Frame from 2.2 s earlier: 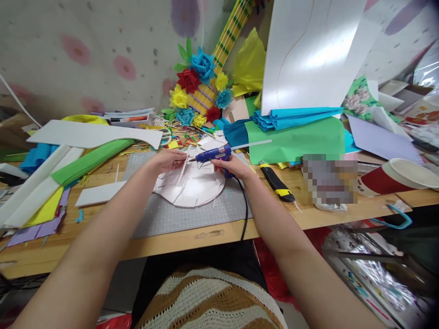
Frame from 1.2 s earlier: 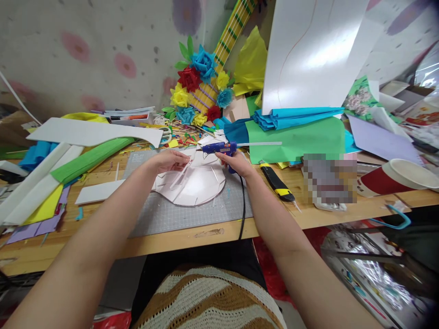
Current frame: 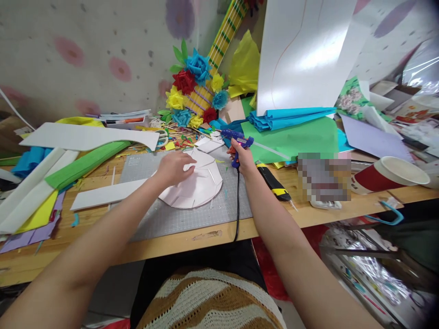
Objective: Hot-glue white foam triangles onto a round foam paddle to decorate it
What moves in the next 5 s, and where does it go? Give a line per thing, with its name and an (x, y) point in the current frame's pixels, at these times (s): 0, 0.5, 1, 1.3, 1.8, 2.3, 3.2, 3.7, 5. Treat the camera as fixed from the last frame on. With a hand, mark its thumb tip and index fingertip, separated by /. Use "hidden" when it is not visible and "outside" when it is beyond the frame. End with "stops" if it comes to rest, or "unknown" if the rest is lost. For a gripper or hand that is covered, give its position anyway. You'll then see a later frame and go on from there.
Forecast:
blue hot glue gun: (237, 139) (241, 141) (241, 140) (240, 141) (235, 139) (232, 139) (234, 139) hidden (222, 147)
angular white foam piece: (209, 144) (209, 144) (211, 142) (208, 147) (202, 159) (203, 157) (202, 157) (214, 154) hidden
left hand: (192, 165)/(195, 165) (205, 148)/(199, 144) (205, 151)/(204, 144) (189, 146)/(185, 144) (187, 165)/(187, 163) (187, 164)/(188, 152) (183, 155)/(182, 142) (173, 158)/(170, 146) (187, 171)/(183, 136)
right hand: (231, 137)/(231, 148) (233, 137)/(234, 147) (233, 136)/(233, 146) (231, 137)/(232, 147) (220, 144)/(225, 144) (217, 153)/(223, 148) (220, 151)/(228, 147) unknown

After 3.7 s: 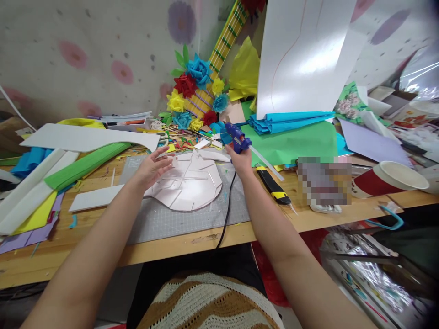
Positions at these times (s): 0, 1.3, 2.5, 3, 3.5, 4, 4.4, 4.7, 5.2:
blue hot glue gun: hidden (223, 149) (240, 141) (240, 141) (237, 140) (231, 142) (229, 142) stops
left hand: (174, 159)/(171, 148) (187, 172)/(183, 137) (209, 159)/(208, 149) (202, 157)/(202, 151) (204, 160)/(206, 146) (210, 168)/(209, 152) (213, 168)/(203, 167) (213, 165)/(202, 166) (212, 159)/(207, 165)

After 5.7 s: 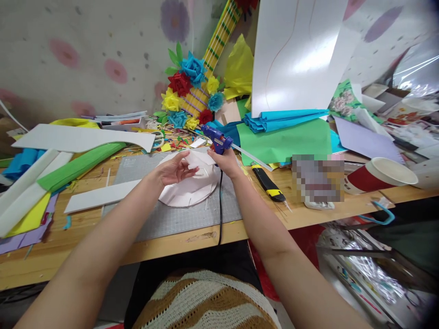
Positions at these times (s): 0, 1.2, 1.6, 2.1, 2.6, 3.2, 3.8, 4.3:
blue hot glue gun: (218, 140) (213, 150) (215, 149) (212, 152) (226, 142) stops
small white foam piece: (190, 161) (180, 156) (178, 157) (181, 160) (182, 167) (185, 182) stops
angular white foam piece: (208, 161) (212, 169) (213, 169) (211, 171) (220, 162) stops
left hand: (188, 147)/(191, 160) (180, 156)/(183, 155) (178, 156)/(178, 158) (181, 156)/(180, 159) (187, 170)/(181, 162) (190, 188)/(187, 179) (185, 186)/(187, 180) (177, 165)/(176, 162)
right hand: (209, 149)/(214, 149) (204, 158)/(205, 153) (206, 158)/(206, 150) (202, 161)/(202, 154) (214, 150)/(215, 148) (213, 151)/(215, 148) (212, 152)/(214, 150) (214, 149)/(216, 147)

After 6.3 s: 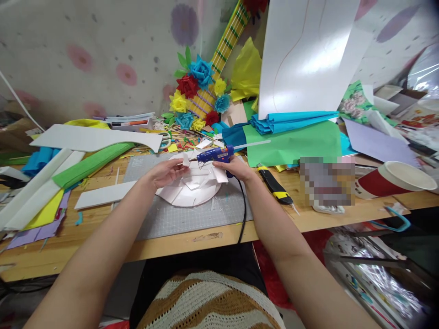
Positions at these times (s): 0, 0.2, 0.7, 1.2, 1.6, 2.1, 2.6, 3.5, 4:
blue hot glue gun: (219, 155) (219, 155) (221, 152) (227, 148) (227, 148) (227, 148) (230, 145) (228, 146) (220, 149)
small white foam triangle: (186, 160) (188, 160) (190, 162) (185, 169) (185, 175) (184, 176) hidden hidden hidden
angular white foam piece: (220, 174) (219, 173) (221, 171) (223, 167) (223, 167) (223, 167) (216, 164) (177, 159) (202, 164)
left hand: (184, 161)/(185, 160) (186, 160)/(188, 159) (188, 161)/(188, 160) (184, 176)/(181, 176) (186, 179)/(184, 179) (195, 162)/(191, 159) (213, 164)/(206, 159) (170, 153)/(172, 154) (198, 158)/(195, 157)
right hand: (211, 164)/(211, 159) (210, 163)/(210, 158) (212, 160)/(213, 155) (217, 155)/(218, 153) (217, 155)/(217, 152) (217, 154)/(218, 152) (219, 150)/(222, 154) (218, 154)/(224, 160) (209, 161)/(211, 157)

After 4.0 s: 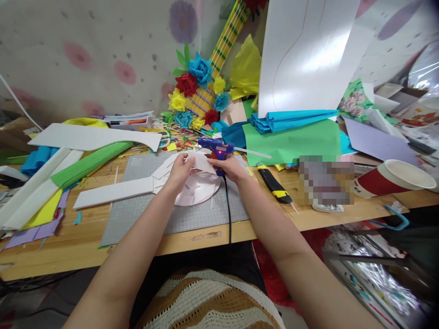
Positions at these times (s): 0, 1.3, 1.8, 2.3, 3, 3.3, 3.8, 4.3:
blue hot glue gun: (219, 148) (209, 128) (223, 147) (216, 153) (223, 150) stops
round white foam paddle with long handle: (188, 179) (178, 162) stops
angular white foam piece: (201, 164) hidden (177, 166) (175, 166) (172, 164) (181, 168) (149, 161) (162, 161)
white foam wedge: hidden hidden hidden hidden hidden (192, 166) (207, 160) (205, 174)
right hand: (208, 160)/(210, 156) (196, 135)/(201, 132) (213, 154)/(218, 159) (207, 159)/(213, 161) (216, 168)/(227, 168) (191, 163)/(194, 164) (203, 159)/(211, 163) (222, 161)/(233, 166)

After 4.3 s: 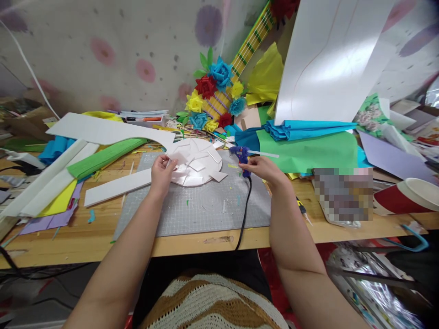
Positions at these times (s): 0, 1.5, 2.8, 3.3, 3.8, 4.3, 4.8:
blue hot glue gun: (241, 154) (221, 160) (249, 145) stops
angular white foam piece: (177, 160) (190, 164) (203, 159) stops
left hand: (179, 159)/(170, 159) (190, 166)/(188, 166) (201, 161)/(202, 163) (204, 161)/(206, 161) (213, 164)/(217, 163) (206, 169)/(212, 157) (200, 158)/(205, 150)
right hand: (235, 164)/(246, 170) (213, 167)/(215, 168) (239, 143)/(239, 153) stops

